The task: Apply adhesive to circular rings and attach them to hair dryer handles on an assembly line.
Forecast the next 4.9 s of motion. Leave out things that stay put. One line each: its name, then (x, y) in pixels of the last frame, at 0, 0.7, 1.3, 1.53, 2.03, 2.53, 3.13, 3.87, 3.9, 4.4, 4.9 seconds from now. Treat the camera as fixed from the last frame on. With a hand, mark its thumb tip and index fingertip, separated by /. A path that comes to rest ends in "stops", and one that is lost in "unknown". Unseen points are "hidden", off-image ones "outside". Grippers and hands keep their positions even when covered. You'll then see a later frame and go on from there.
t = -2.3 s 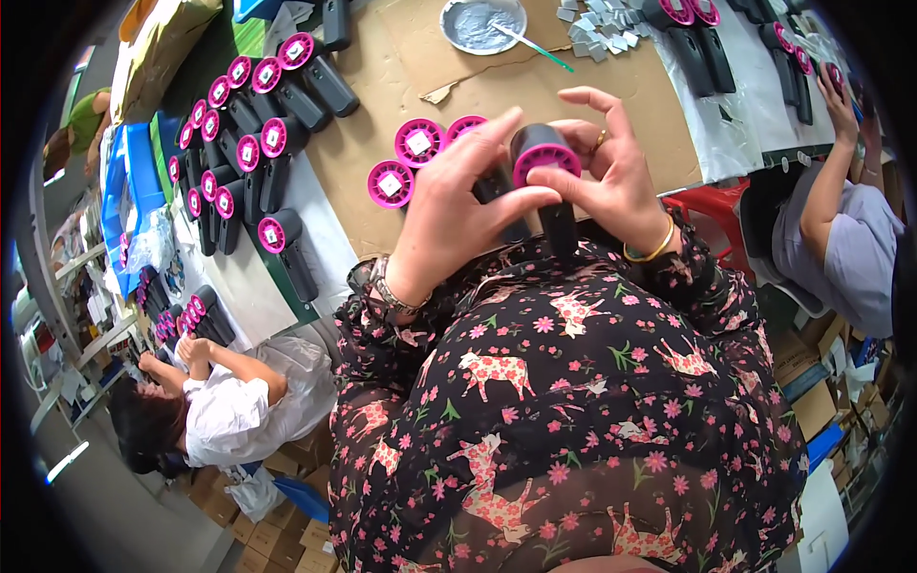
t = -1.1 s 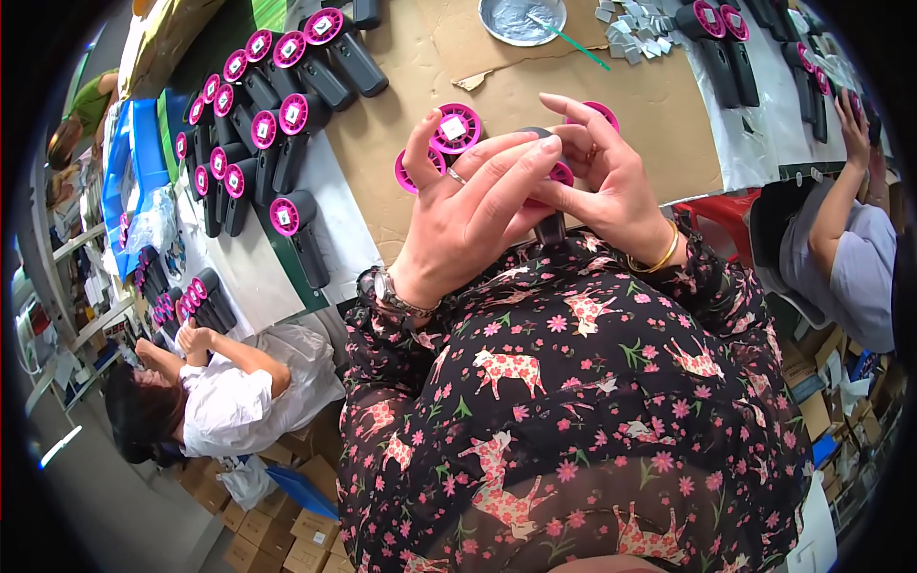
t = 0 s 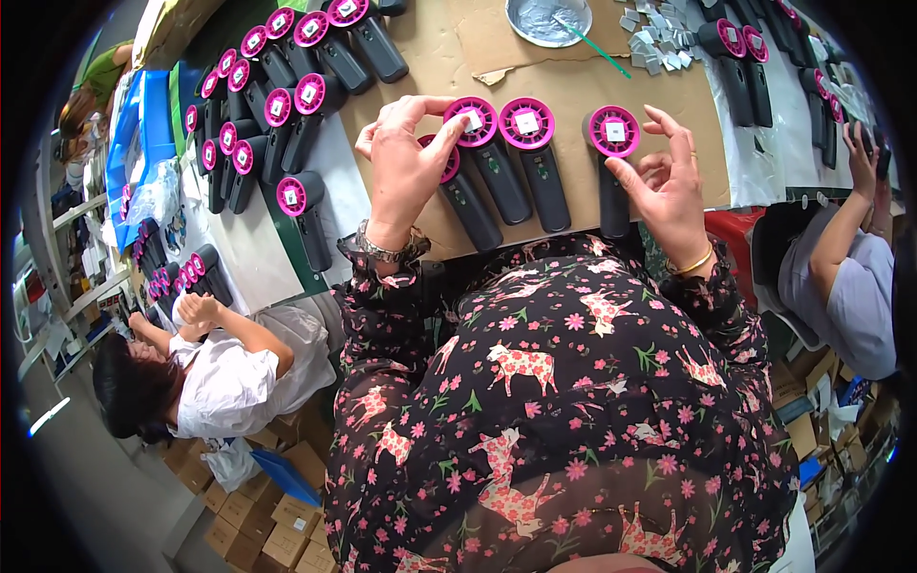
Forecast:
black handheld unit with pink ring: (613, 162) (550, 157) (534, 166) (532, 157) stops
black handheld unit with pink ring: (537, 159) (503, 150) hidden hidden hidden (479, 171) stops
black handheld unit with pink ring: (489, 156) (465, 175) (421, 158) stops
black handheld unit with pink ring: (458, 191) (438, 194) (389, 187) stops
thin green applicator stick: (592, 46) (592, 46) (581, 47) (580, 26) (583, 42) (586, 37) (591, 4) (583, 79) (580, 88) (561, 120) (563, 143)
left hand: (472, 126)/(452, 103) (495, 147)/(467, 90) (536, 152)/(526, 91) (533, 156)/(530, 104) (536, 158)/(533, 112) (539, 154)/(526, 98) (525, 156)/(513, 96) (519, 148)/(503, 91) (520, 148)/(503, 91) (526, 144)/(512, 86) (527, 141)/(513, 84)
right hand: (615, 160)/(644, 109) (562, 152)/(577, 93) (584, 69)/(592, 44) (594, 40)/(604, 26) (600, 41)/(606, 39) (609, 39)/(605, 43) (634, 19)/(624, 20) (644, 88)/(629, 88) (641, 94)/(626, 94) (609, 134)/(605, 118) (629, 186)/(594, 155)

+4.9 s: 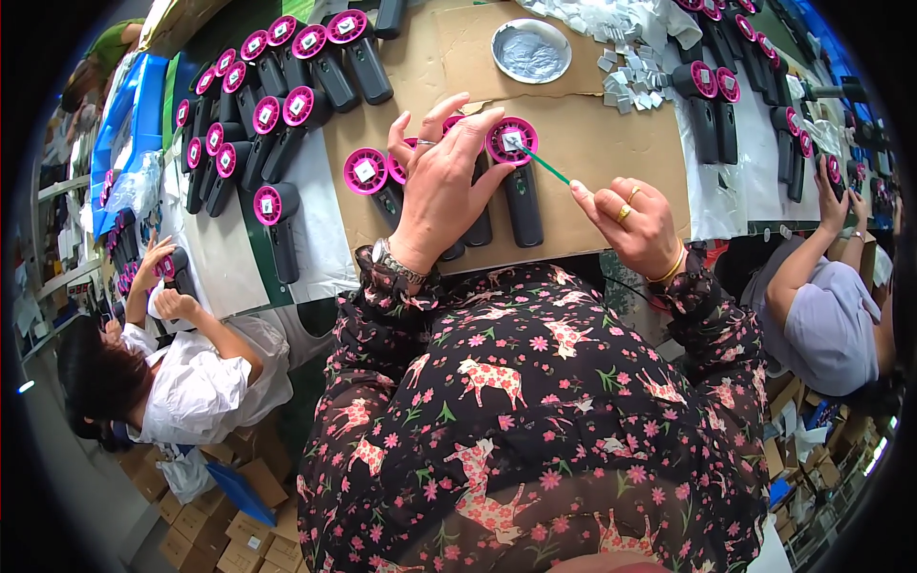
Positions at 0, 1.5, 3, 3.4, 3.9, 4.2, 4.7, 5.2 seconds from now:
thin green applicator stick: (549, 169) (578, 74) (590, 49) (531, 108) (513, 140) (510, 153) (509, 155) (517, 142)
left hand: (510, 166)/(505, 110) (485, 171)/(471, 109) unknown
right hand: (602, 214)/(573, 183) (608, 79)/(608, 77) (637, 68)/(621, 65) (592, 115)/(576, 115) (550, 152)/(546, 139) (568, 193)/(532, 167) (566, 193)/(537, 172) (556, 163)/(550, 149)

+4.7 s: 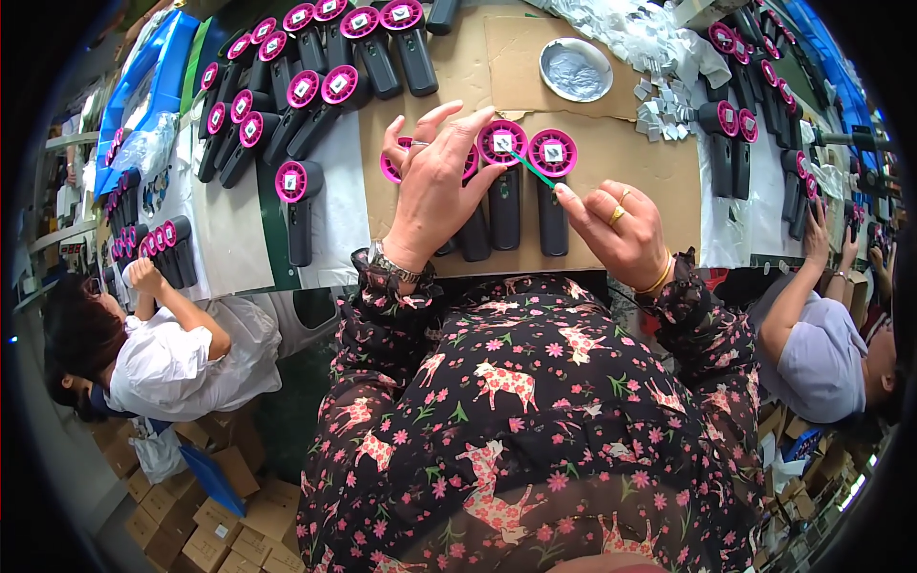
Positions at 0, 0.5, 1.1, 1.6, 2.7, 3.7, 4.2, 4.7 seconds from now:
thin green applicator stick: (533, 169) (543, 158) (604, 98) (608, 99) (604, 73) (497, 173) (499, 176) (511, 154)
left hand: (501, 167)/(497, 112) (504, 169)/(493, 112) (464, 178)/(445, 121) (463, 180)/(442, 123) (460, 177)/(432, 123) (470, 177)/(450, 120) stops
right hand: (581, 213)/(559, 189) (576, 183)/(573, 168) (633, 108)/(632, 106) (632, 106)/(625, 108) (648, 103)/(634, 92) (549, 209)/(520, 186) (556, 216)/(528, 194) (552, 172)/(549, 157)

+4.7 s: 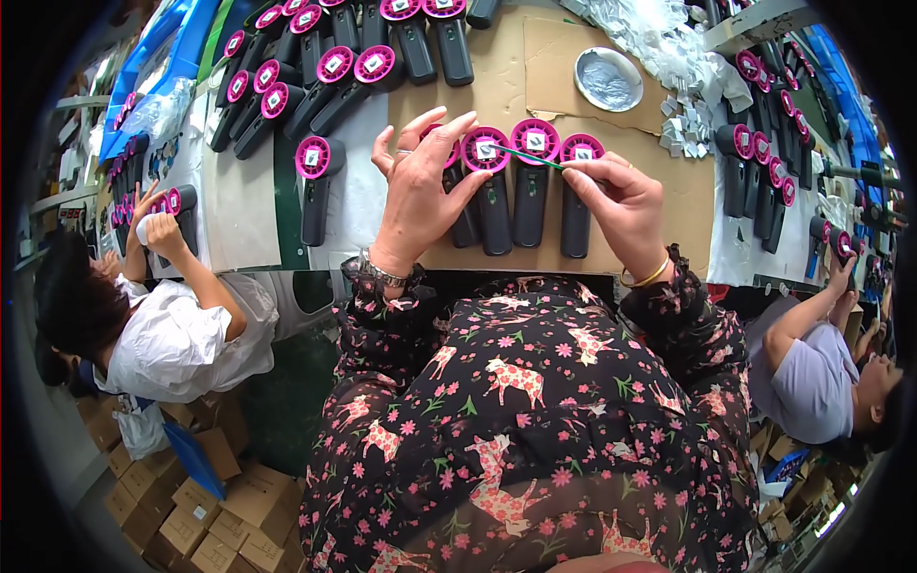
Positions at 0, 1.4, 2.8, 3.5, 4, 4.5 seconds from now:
thin green applicator stick: (532, 158) (669, 88) (657, 91) (480, 155) (452, 172) (454, 173)
left hand: (488, 177)/(475, 117) (447, 176)/(424, 121) unknown
right hand: (570, 179)/(568, 165) (687, 111)/(677, 105) (679, 118)/(668, 115) (543, 170)/(533, 151) (523, 207)/(494, 184) (528, 210)/(501, 190)

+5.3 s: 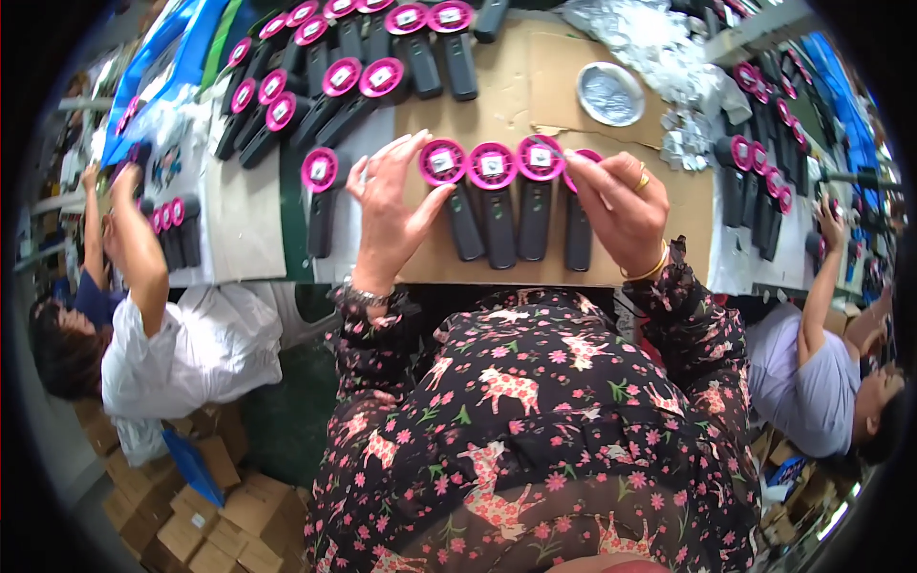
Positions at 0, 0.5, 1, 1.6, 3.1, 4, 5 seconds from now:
black handheld unit with pink ring: (579, 205) (579, 205) (579, 205) (579, 205) (504, 197) (394, 187) (380, 186)
black handheld unit with pink ring: (536, 193) (536, 193) (536, 193) (536, 193) (467, 183) (357, 186) (356, 189)
black handheld unit with pink ring: (496, 202) (496, 202) (496, 202) (496, 202) (429, 192) (322, 189) (334, 192)
black handheld unit with pink ring: (454, 198) (454, 198) (454, 198) (454, 198) (390, 204) (293, 208) (321, 214)
black handheld unit with pink ring: (321, 196) (321, 196) (321, 196) (323, 195) (272, 205) stops
thin green applicator stick: (560, 152) (628, 122) (674, 141) stops
left hand: (452, 190)/(426, 135) (440, 189)/(417, 136) (466, 249)/(466, 234) (344, 200)/(308, 186) (465, 254)/(483, 219) (351, 249)/(376, 219) (689, 224)/(675, 214)
right hand: (574, 176)/(569, 155) (645, 149)/(639, 130) (595, 219)/(603, 207) (583, 221)/(594, 205) (510, 211)/(522, 190) (400, 203)/(414, 182) (750, 231)/(745, 239)

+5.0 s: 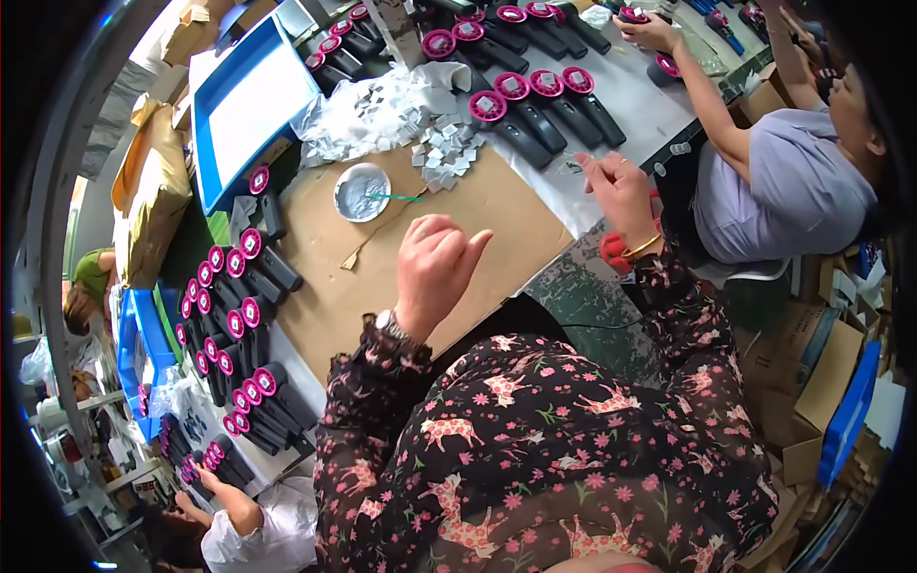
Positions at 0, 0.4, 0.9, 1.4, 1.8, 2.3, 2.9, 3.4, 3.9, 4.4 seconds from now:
pair of black units with pink rings: (519, 117) (536, 114) (532, 119) (484, 230) (414, 290) (420, 284) (411, 293) (367, 334) (351, 344) (351, 344)
pair of black units with pink rings: (579, 106) (579, 106) (579, 106) (579, 106) (579, 106) (581, 118) (527, 170) (411, 291) (402, 302) (401, 304)
left hand: (488, 239)/(464, 247) (515, 199)/(501, 208) (492, 234)/(485, 242) (459, 260)/(423, 230) (418, 296)/(369, 269) (427, 273)/(370, 247) (424, 272)/(388, 240) (387, 312)/(350, 274) (403, 299)/(377, 261) (435, 286)/(412, 249)
right hand: (580, 162)/(589, 173) (527, 153)/(543, 125) (516, 161)/(531, 129) (501, 269)/(497, 228) (441, 323)/(429, 287) (571, 137)/(596, 121) (525, 197)/(536, 169) (423, 307)/(421, 271) (444, 304)/(430, 276) (439, 212)/(434, 194)

